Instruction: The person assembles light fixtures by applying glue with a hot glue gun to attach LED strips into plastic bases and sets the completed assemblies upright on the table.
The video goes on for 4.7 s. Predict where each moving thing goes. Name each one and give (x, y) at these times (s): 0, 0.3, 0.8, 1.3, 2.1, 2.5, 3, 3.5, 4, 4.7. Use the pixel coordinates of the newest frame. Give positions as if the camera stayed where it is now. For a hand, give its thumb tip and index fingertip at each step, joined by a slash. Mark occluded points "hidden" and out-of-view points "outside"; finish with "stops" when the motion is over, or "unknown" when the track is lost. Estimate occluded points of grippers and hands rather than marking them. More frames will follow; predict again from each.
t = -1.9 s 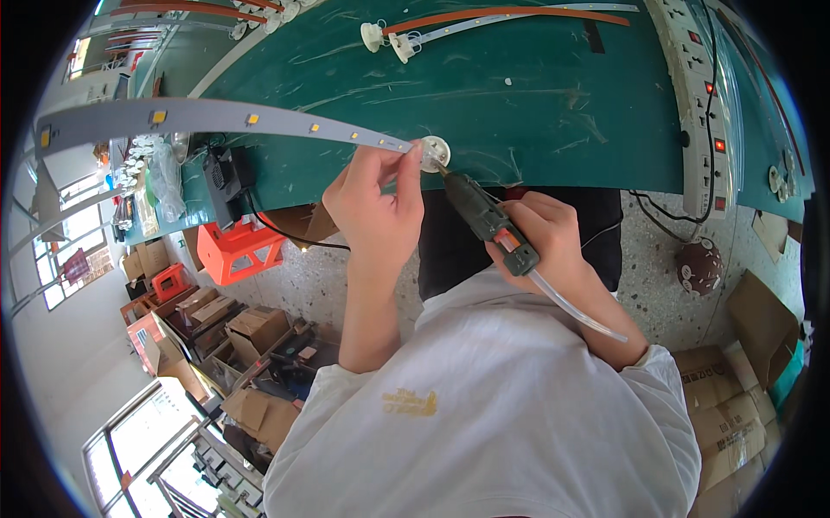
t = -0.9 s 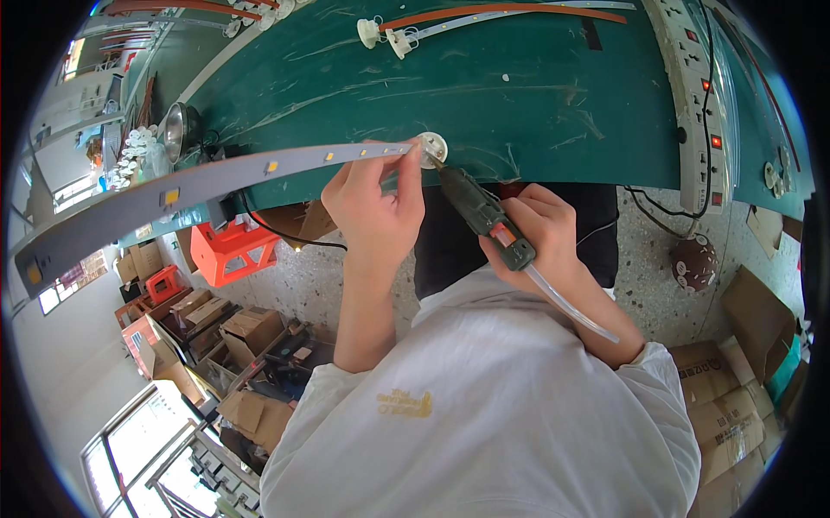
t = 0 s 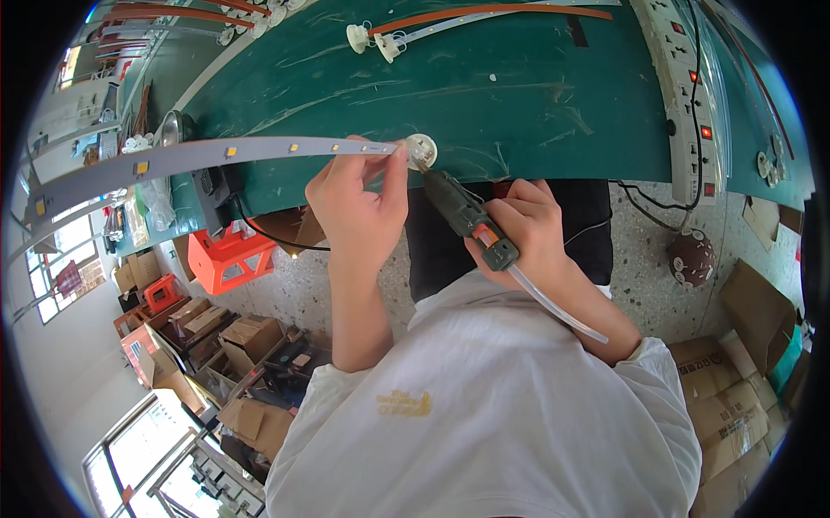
dark green hot glue gun: (467, 218) (470, 216) (475, 214) (476, 213) (474, 206) (467, 203) (465, 205) (463, 206) (468, 203) (495, 197)
orange-backed LED strip with white base: (233, 150) (234, 137) (237, 150) (252, 149) (243, 159) (239, 156) (238, 153) (236, 136) (239, 127) (245, 106)
left hand: (408, 146)/(394, 152) (407, 147)/(394, 149) (407, 148)/(395, 148) (408, 153)/(417, 132) (402, 141)/(392, 135) (402, 143)/(393, 143) (406, 141)/(399, 140) stops

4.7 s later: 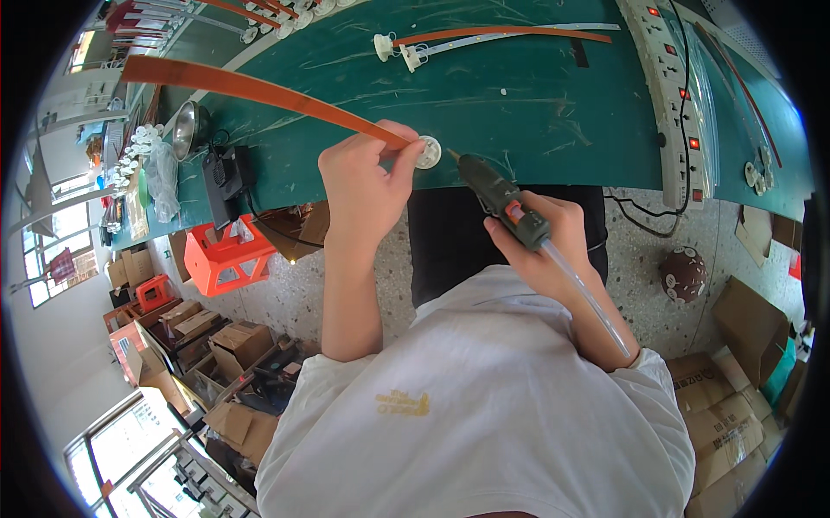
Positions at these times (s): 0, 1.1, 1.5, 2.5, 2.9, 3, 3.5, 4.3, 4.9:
dark green hot glue gun: (501, 201) (686, 163) (655, 130) (629, 118) (618, 109) (613, 107) (604, 111) (505, 204) (493, 201)
orange-backed LED strip with white base: (279, 96) (124, 234) (141, 109) (189, 19) (198, 20) stops
orange-backed LED strip with white base: (495, 30) (495, 30) (495, 30) (495, 30) (508, 44) (505, 28) (212, 62) (297, 80) (287, 75)
left hand: (422, 143)/(416, 139) (174, 198)/(171, 206) (193, 94)/(191, 102) (256, 28)/(247, 29) (444, 51)/(438, 47) (439, 46)/(435, 45) (321, 72)/(316, 71) (438, 126)/(433, 118) (439, 128)/(434, 119)
right hand: (496, 224)/(515, 225) (663, 166)/(664, 146) (637, 146)/(635, 126) (612, 144)/(608, 120) (601, 133)/(596, 114) (598, 131)/(594, 112) (587, 135)/(587, 123) (510, 225)/(525, 220) (503, 224)/(516, 217)

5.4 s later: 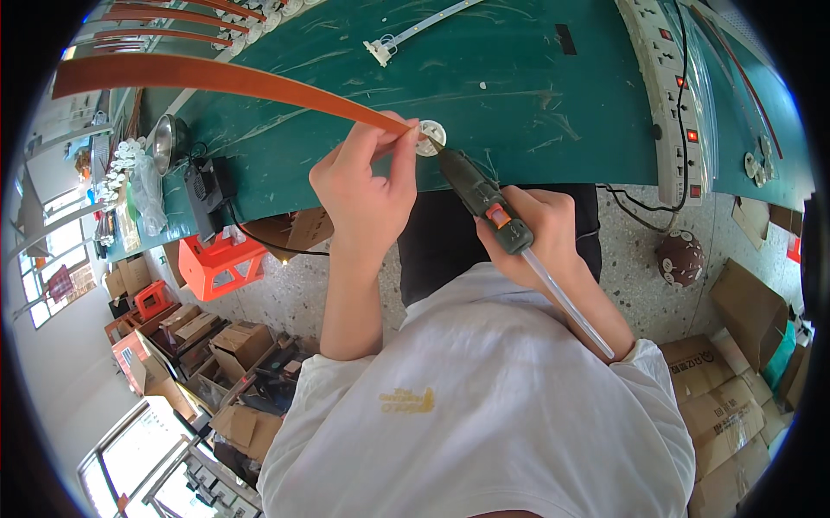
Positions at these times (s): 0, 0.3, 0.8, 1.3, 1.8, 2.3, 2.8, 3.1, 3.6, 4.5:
dark green hot glue gun: (482, 198) (479, 200) (483, 197) (491, 196) (475, 194) (469, 197) (461, 201) (462, 200) (467, 196) (600, 115)
orange-backed LED strip with white base: (249, 82) (249, 81) (250, 90) (276, 101) (253, 95) (241, 105) (245, 91) (245, 91) (250, 91) (160, 57)
left hand: (413, 129)/(405, 119) (414, 129)/(406, 119) (418, 127)/(411, 117) (410, 135)/(410, 121) (403, 123)/(395, 116) (403, 124)/(396, 119) (404, 123)/(396, 115) (403, 122)/(395, 115) (405, 124)/(399, 116) (203, 63)/(197, 65)
right hand: (489, 220)/(510, 219) (488, 224)/(503, 218) (488, 219)/(509, 220) (492, 218)/(512, 220) (476, 216)/(496, 216) (475, 219)/(495, 215) (473, 221)/(490, 216) (472, 223)/(492, 218) (473, 218)/(493, 216) (582, 145)/(575, 124)

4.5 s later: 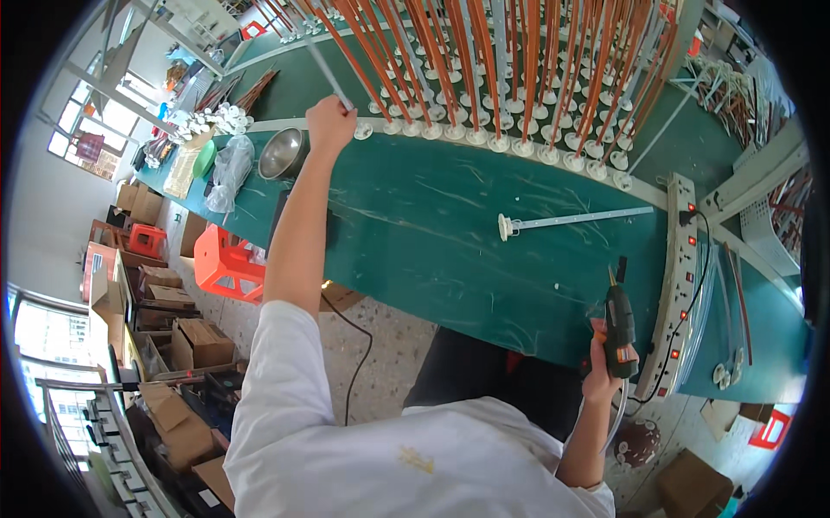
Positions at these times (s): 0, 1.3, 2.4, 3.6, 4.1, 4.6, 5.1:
dark green hot glue gun: (619, 326) (610, 316) (518, 353) (510, 350) (512, 351) (517, 351) (509, 359)
orange-backed LED strip with white base: (327, 71) (345, 69) hidden hidden hidden hidden hidden
orange-backed LED strip with white base: (576, 219) (586, 221) (449, 244) hidden (452, 230) (464, 255) (436, 245)
left hand: (357, 111)/(350, 108) (548, 230)/(548, 214) (496, 291)/(497, 284) unknown
right hand: (598, 343)/(600, 327) (592, 332)/(597, 316) (517, 367)/(532, 377) (510, 367)/(525, 377) (512, 367)/(527, 377) (513, 366)/(523, 372) (506, 374)/(518, 377)

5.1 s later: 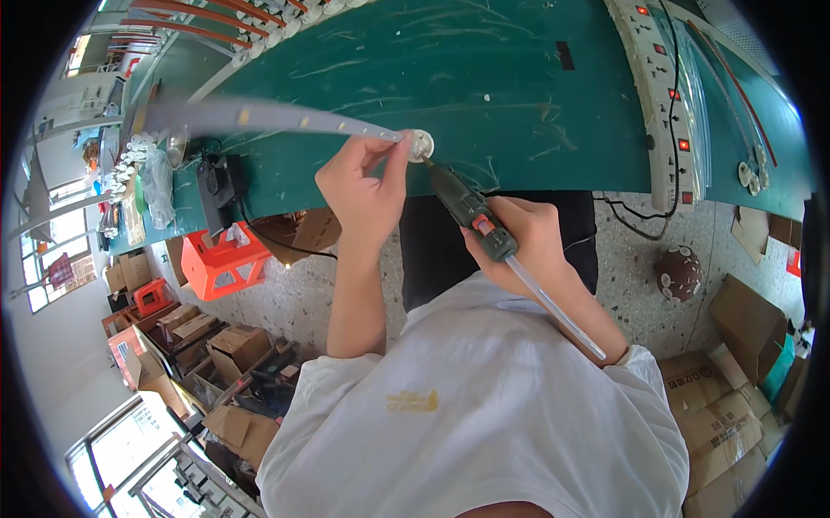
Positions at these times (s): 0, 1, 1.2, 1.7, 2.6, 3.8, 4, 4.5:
dark green hot glue gun: (469, 210) (460, 206) (458, 209) (457, 207) (495, 191) (610, 125) stops
orange-backed LED strip with white base: (285, 119) (262, 114) (264, 113) (264, 110) (315, 114) (164, 78) (168, 77) (183, 57)
left hand: (409, 139)/(401, 141) (404, 139)/(392, 144) (405, 140)/(394, 143) (406, 139)/(393, 145) (408, 141)/(396, 147) (236, 73)/(230, 80) (224, 81)/(219, 89) (235, 71)/(229, 77)
right hand: (476, 230)/(491, 228) (467, 227)/(485, 224) (466, 228)/(484, 225) (465, 228)/(483, 227) (491, 218)/(500, 212) (605, 159)/(601, 128) (609, 160)/(604, 130) (615, 159)/(604, 132)

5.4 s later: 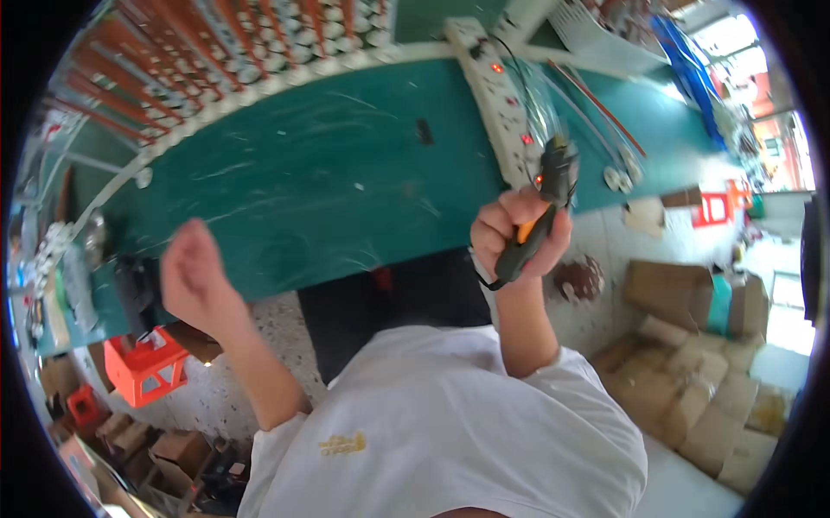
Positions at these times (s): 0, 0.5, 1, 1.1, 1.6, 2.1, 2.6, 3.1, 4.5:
dark green hot glue gun: (551, 188) (624, 243) (635, 257) (634, 257) (629, 249) (623, 247) (624, 253) (623, 265) (476, 190)
left hand: (214, 226)/(202, 219) (531, 342)/(543, 314) (534, 350)/(552, 329) (528, 346)/(550, 330) (516, 342)/(536, 326) (523, 331)/(532, 322) (526, 335)/(529, 321) (523, 335)/(525, 324) (256, 221)/(270, 215)
right hand: (565, 221)/(543, 209) (633, 283)/(631, 289) (634, 293)/(632, 313) (633, 292)/(632, 315) (627, 287)/(626, 308) (622, 283)/(622, 303) (622, 289)/(617, 312) (620, 298)/(611, 324) (475, 210)/(484, 183)

